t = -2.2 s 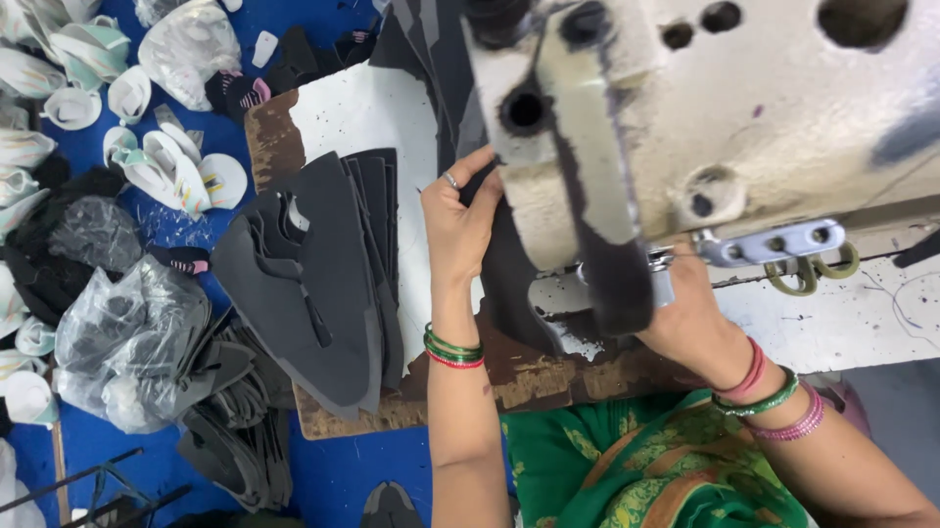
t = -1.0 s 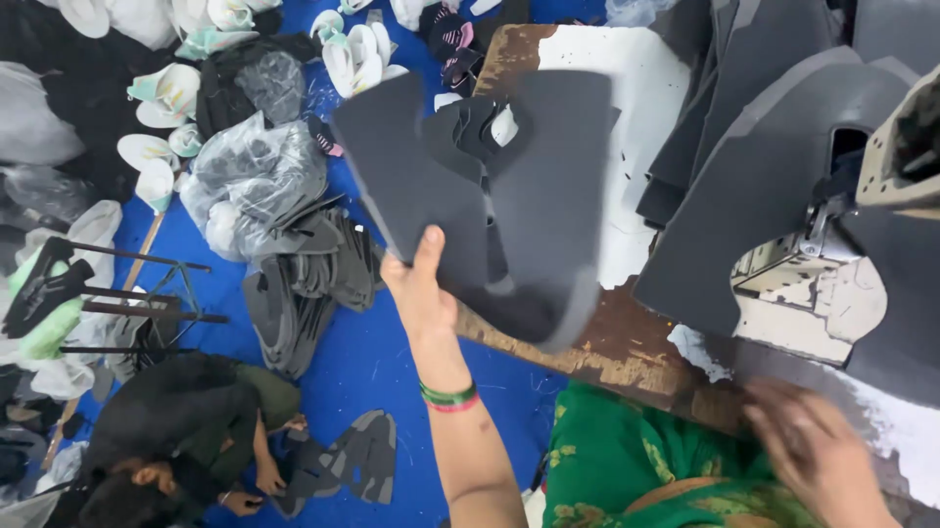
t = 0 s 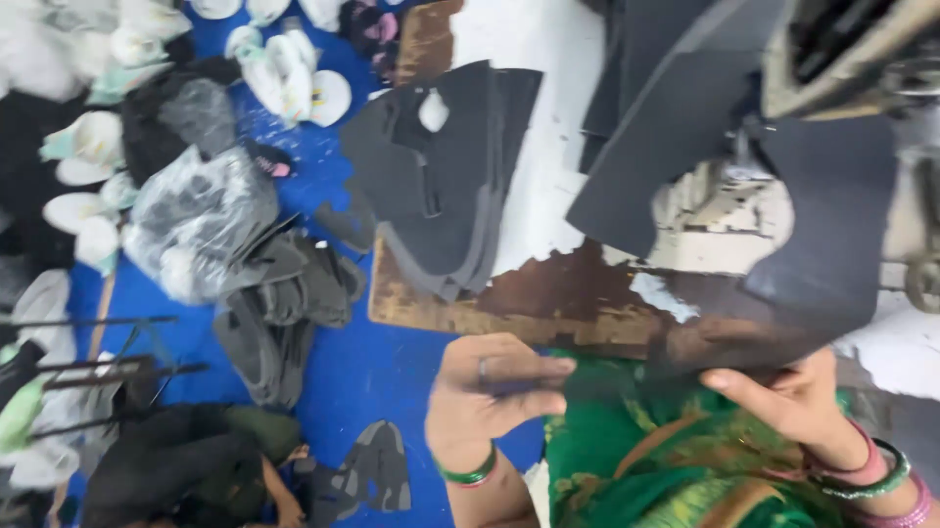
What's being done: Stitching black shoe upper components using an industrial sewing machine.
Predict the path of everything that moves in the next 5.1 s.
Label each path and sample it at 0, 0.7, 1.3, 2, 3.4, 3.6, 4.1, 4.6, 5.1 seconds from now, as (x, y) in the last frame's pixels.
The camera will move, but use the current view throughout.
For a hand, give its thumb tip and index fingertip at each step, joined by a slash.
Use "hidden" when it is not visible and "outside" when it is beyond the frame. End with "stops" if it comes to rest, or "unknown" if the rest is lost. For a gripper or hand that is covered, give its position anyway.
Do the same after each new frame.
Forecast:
black shoe upper with grey edge: (720, 132) (720, 132) (720, 132) hidden outside outside outside outside outside
black shoe upper with grey edge: (661, 367) (738, 244) (705, 244) (786, 286) (744, 138) (744, 138) (744, 138) (744, 138) (749, 218)
scissors with brass handles: (925, 257) (925, 257) hidden hidden outside outside outside (931, 228) outside
left hand: (558, 392)/(553, 369) (669, 211)/(654, 197) (652, 204)/(635, 185) (588, 185)/(618, 163) (635, 65)/(654, 56) (631, 60)/(647, 48) (640, 25)/(646, 6) outside (653, 230)/(631, 177)
right hand: (714, 374)/(710, 334) (837, 255)/(861, 213) (818, 273)/(849, 229) (911, 251)/(897, 255) outside (929, 193)/(865, 195) (865, 161)/(872, 161) (912, 249)/outside (838, 260)/(825, 230)

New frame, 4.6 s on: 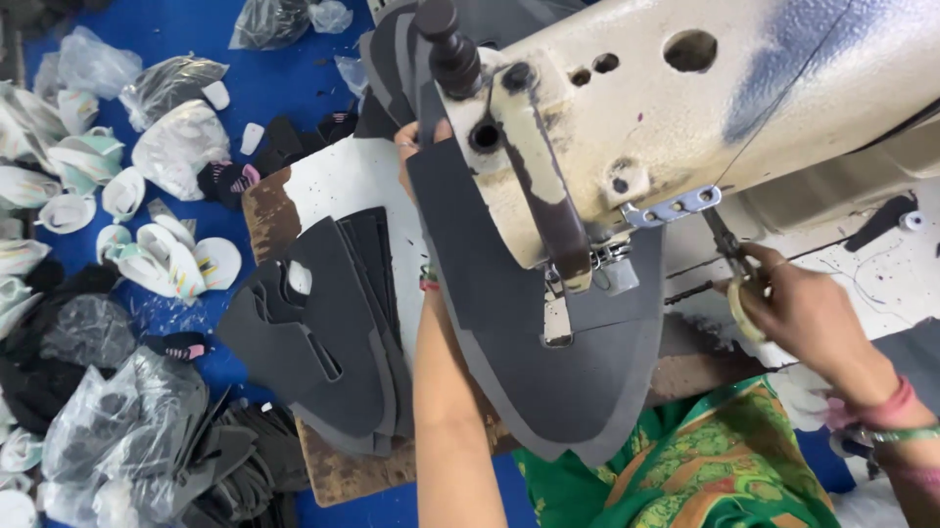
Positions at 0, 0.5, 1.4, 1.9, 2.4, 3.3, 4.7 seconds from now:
black shoe upper with grey edge: (492, 22) (435, 305) stops
black shoe upper with grey edge: (540, 301) (560, 380) (578, 405) (568, 398) (570, 400) (516, 377) (557, 371)
scissors with brass handles: (737, 271) (764, 307) stops
left hand: (426, 155)/(410, 128) (504, 384)/(465, 340) (542, 363)/(513, 340) (522, 346)/(489, 323) (513, 339)/(483, 312) (493, 284)/(489, 247) (576, 395)/(514, 354)
right hand: (734, 291)/(748, 249) (646, 397)/(626, 367) (595, 416)/(556, 354) (575, 393)/(550, 329) (602, 378)/(585, 358) (621, 358)/(624, 346) (653, 362)/(657, 354)

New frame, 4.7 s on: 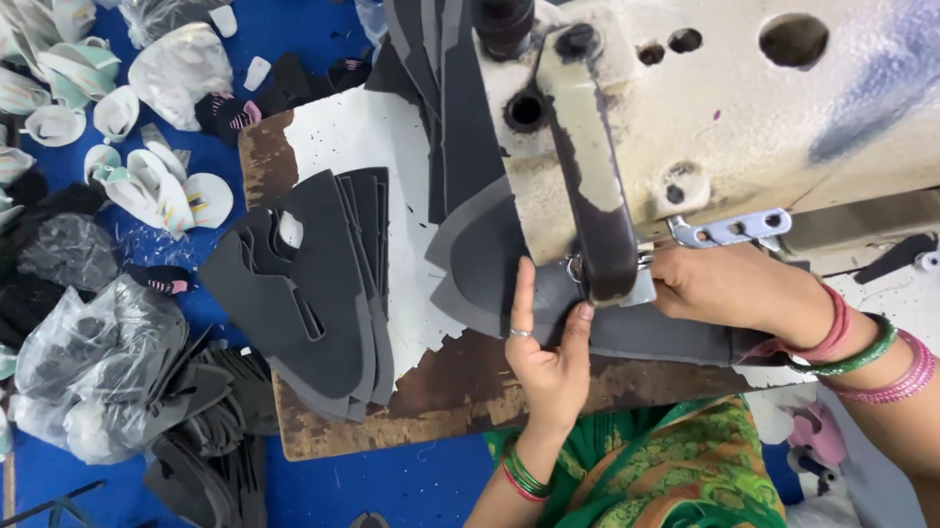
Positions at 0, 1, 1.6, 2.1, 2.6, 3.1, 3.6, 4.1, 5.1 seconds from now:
black shoe upper with grey edge: (566, 286) (544, 316) (544, 291) (547, 299) (532, 306) (518, 304) (494, 242) stops
black shoe upper with grey edge: (294, 293) (294, 293) (294, 293) (294, 293) (294, 293) (294, 293) (294, 293) (303, 305) (641, 414)
left hand: (584, 307)/(526, 259) (518, 270)/(530, 223) (517, 274)/(510, 246) (518, 259)/(514, 234) (507, 240)/(513, 238) (506, 223)/(503, 213) (423, 216)/(409, 186) (303, 305)/(249, 343) (585, 492)/(561, 427)
right hand: (662, 292)/(667, 286) (603, 346)/(589, 310) (593, 352)/(586, 313) (613, 347)/(592, 326) (620, 351)/(601, 305) (619, 327)/(610, 313) (643, 332)/(644, 303) (706, 349)/(715, 343) (734, 397)/(726, 370)

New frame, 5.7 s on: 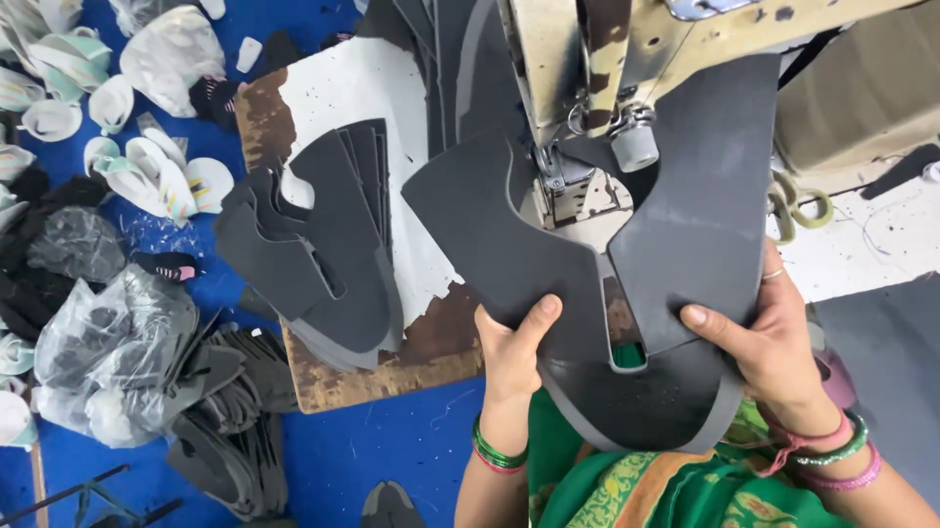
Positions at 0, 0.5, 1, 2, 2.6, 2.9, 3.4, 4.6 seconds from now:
black shoe upper with grey edge: (492, 88) (492, 88) hidden hidden outside outside outside (465, 70)
black shoe upper with grey edge: (602, 286) (574, 240) (547, 234) (649, 184) (649, 184) (649, 184) (649, 184) (596, 207)
scissors with brass handles: (793, 202) (793, 202) (793, 202) (793, 202) (813, 158) (808, 179) (764, 229) (792, 187)
left hand: (556, 299)/(549, 282) (530, 247)/(519, 236) (529, 253)/(511, 235) (453, 263)/(472, 249) (407, 43)/(426, 26) (465, 52)/(452, 36) (460, 69)/(441, 59) (568, 250)/(528, 214)
right hand: (687, 313)/(716, 237) (674, 284)/(681, 249) (660, 248)/(662, 226) (774, 226)/(786, 216) (782, 195)/(814, 166) (790, 200)/(810, 192) (724, 234)/(686, 246) (664, 277)/(614, 217)

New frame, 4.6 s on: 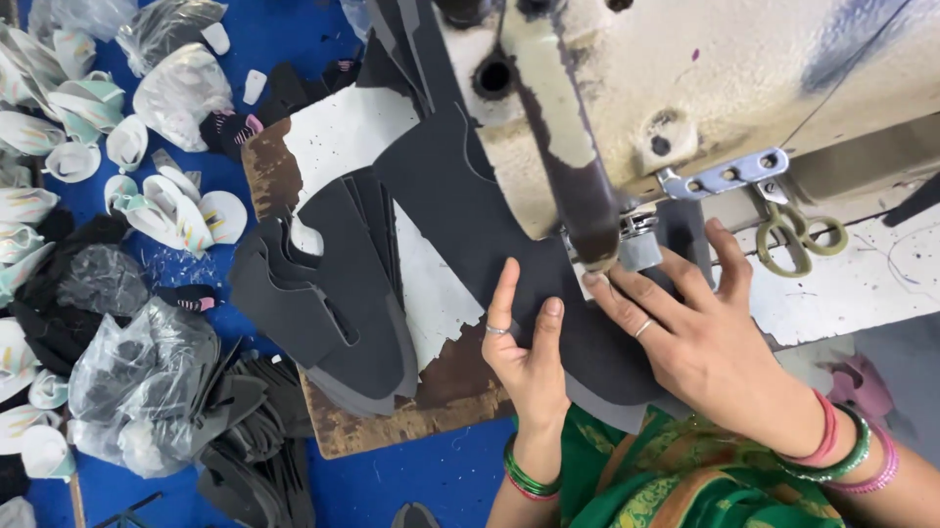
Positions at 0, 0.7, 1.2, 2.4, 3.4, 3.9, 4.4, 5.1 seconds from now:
black shoe upper with grey edge: (573, 286) (592, 317) (581, 316) (541, 296) (546, 332) (533, 311) (533, 296) (508, 260)
left hand: (557, 302)/(517, 265) (510, 296)/(506, 269) (550, 288)/(535, 258) (433, 283)/(384, 236) (520, 282)/(511, 210) (524, 294)/(516, 264) (515, 257)/(509, 231) (499, 211)/(493, 183)
right hand: (655, 328)/(599, 273) (640, 316)/(590, 267) (644, 312)/(635, 291) (660, 269)/(666, 264) (601, 337)/(591, 314) (579, 319)/(573, 287) (611, 323)/(572, 294) (602, 278)/(582, 265)

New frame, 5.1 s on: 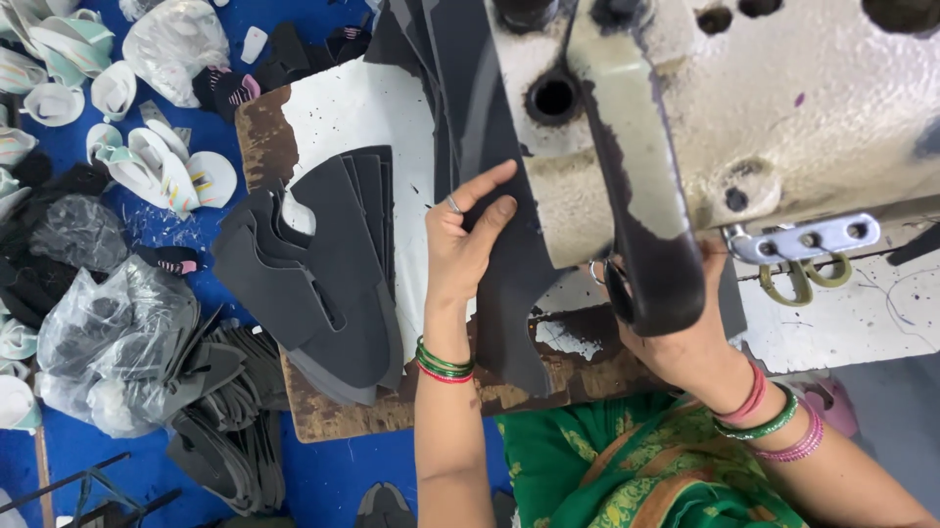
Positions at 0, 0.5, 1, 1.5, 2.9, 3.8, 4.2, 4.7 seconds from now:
black shoe upper with grey edge: (521, 257) (506, 219) (527, 174) (527, 174) (527, 174) (514, 38) outside outside
black shoe upper with grey edge: (311, 290) (311, 290) (317, 295) (318, 290) (579, 316) (676, 347) (695, 315) (695, 315)
scissors with brass handles: (801, 273) (801, 273) (801, 273) (801, 273) (801, 273) (801, 273) (801, 273) (898, 281)
left hand: (514, 202)/(510, 170) (486, 175)/(475, 132) (295, 282)/(255, 320) (292, 279)/(248, 306) (514, 305)/(495, 281) (478, 250)/(498, 232) (425, 200)/(422, 178) (511, 32)/(508, 22)
right hand: (617, 284)/(599, 269) (647, 301)/(640, 279) (713, 335)/(719, 314) (692, 318)/(695, 306) (692, 326)/(703, 307) (681, 288)/(691, 278) (800, 268)/(823, 241) (876, 286)/(841, 266)

